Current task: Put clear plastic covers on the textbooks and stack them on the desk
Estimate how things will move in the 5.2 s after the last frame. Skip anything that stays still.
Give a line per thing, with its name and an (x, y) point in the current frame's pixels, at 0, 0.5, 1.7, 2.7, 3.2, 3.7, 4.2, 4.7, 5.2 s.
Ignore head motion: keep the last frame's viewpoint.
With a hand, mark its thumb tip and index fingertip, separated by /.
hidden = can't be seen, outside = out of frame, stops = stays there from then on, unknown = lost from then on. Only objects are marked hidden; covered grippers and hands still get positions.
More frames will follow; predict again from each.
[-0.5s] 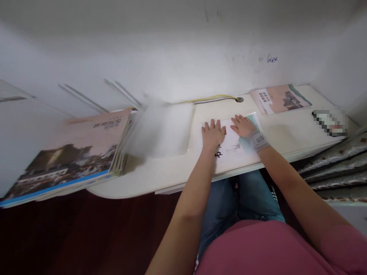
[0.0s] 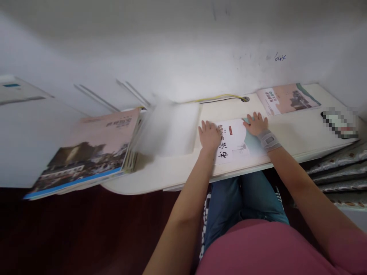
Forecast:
left hand: (219, 128)/(214, 123) (224, 132)/(220, 123) (205, 122)/(199, 118) (202, 120)/(200, 119) (201, 119)/(201, 127) (202, 119)/(203, 128) (200, 117)/(199, 126) (209, 115)/(205, 109) (229, 117)/(231, 121)
right hand: (244, 122)/(248, 115) (225, 133)/(226, 124) (248, 125)/(247, 117) (260, 109)/(260, 110) (260, 106)/(265, 113) (262, 109)/(265, 109) (238, 114)/(237, 116) stops

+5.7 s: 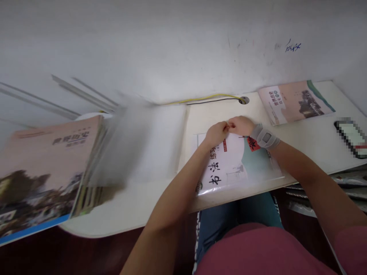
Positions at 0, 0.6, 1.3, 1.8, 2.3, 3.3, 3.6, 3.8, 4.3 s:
left hand: (227, 128)/(229, 132) (228, 128)/(229, 132) (228, 127)/(228, 132) (226, 129)/(226, 133) (213, 135)/(215, 138) (190, 140)/(192, 144) (165, 143)/(167, 149) (216, 168)/(218, 159) (193, 172)/(190, 170)
right hand: (231, 129)/(232, 131) (248, 127)/(249, 128) unknown

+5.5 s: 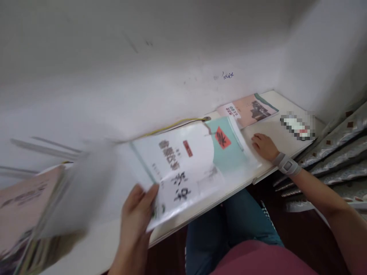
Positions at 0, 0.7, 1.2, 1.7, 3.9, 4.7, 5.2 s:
white and teal calligraphy textbook in clear cover: (196, 164) (246, 109) (245, 110) hidden (240, 114) stops
pink history textbook with blue stripe: (17, 218) (17, 218) (17, 218) (17, 218) outside outside hidden
left hand: (171, 171)/(166, 171) (228, 115)/(226, 114) unknown
right hand: (253, 143)/(250, 141) (262, 123)/(265, 120) (260, 118)/(264, 111) unknown

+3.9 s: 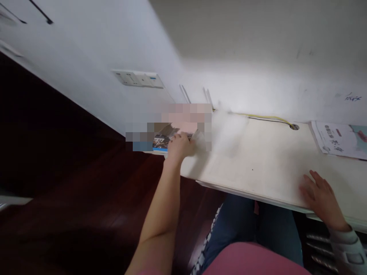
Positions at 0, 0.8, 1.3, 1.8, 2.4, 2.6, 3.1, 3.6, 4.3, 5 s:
pink history textbook with blue stripe: (172, 131) (175, 131) (219, 95) (264, 157) (263, 165) (264, 164) (245, 154) (249, 154) (238, 152) (230, 150)
left hand: (192, 140)/(184, 135) (163, 131)/(163, 128) (207, 132)/(204, 115) (247, 159)/(248, 152) unknown
right hand: (302, 189)/(304, 178) (288, 184)/(292, 175) (286, 183)/(287, 175) unknown

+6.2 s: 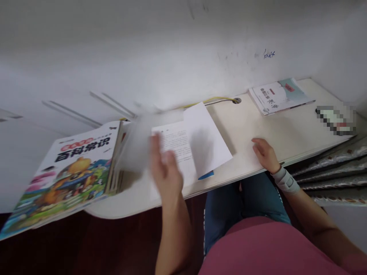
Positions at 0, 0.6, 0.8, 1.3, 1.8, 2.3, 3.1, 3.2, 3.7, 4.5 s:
pink history textbook with blue stripe: (181, 151) (192, 153) (193, 153) (194, 153) (196, 152) (195, 150) (197, 146) (197, 147) (197, 150) (198, 152)
left hand: (200, 151)/(198, 139) (243, 158)/(236, 146) unknown
right hand: (256, 147)/(251, 141) (251, 150)/(246, 142) (254, 149)/(247, 140) (255, 147)/(249, 139) (256, 146)/(252, 136) (252, 149)/(248, 145) (253, 149)/(248, 147) (253, 149)/(248, 147) (253, 149)/(248, 146) (262, 151)/(264, 138)

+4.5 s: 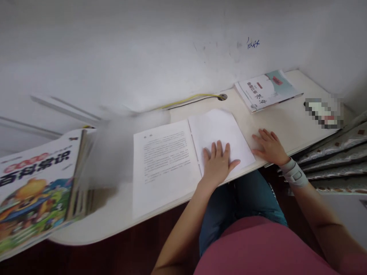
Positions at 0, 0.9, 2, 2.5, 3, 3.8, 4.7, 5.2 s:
pink history textbook with blue stripe: (181, 158) (186, 157) (193, 154) (195, 152) (196, 152) (196, 149) (189, 160) (208, 140)
left hand: (239, 160)/(228, 144) (250, 162)/(240, 142) unknown
right hand: (252, 150)/(253, 136) (252, 151)/(252, 137) (251, 152)/(252, 137) (251, 153)/(251, 137) (251, 152)/(251, 137) (255, 147)/(254, 137) (222, 180)/(220, 168) (224, 116)/(209, 118)

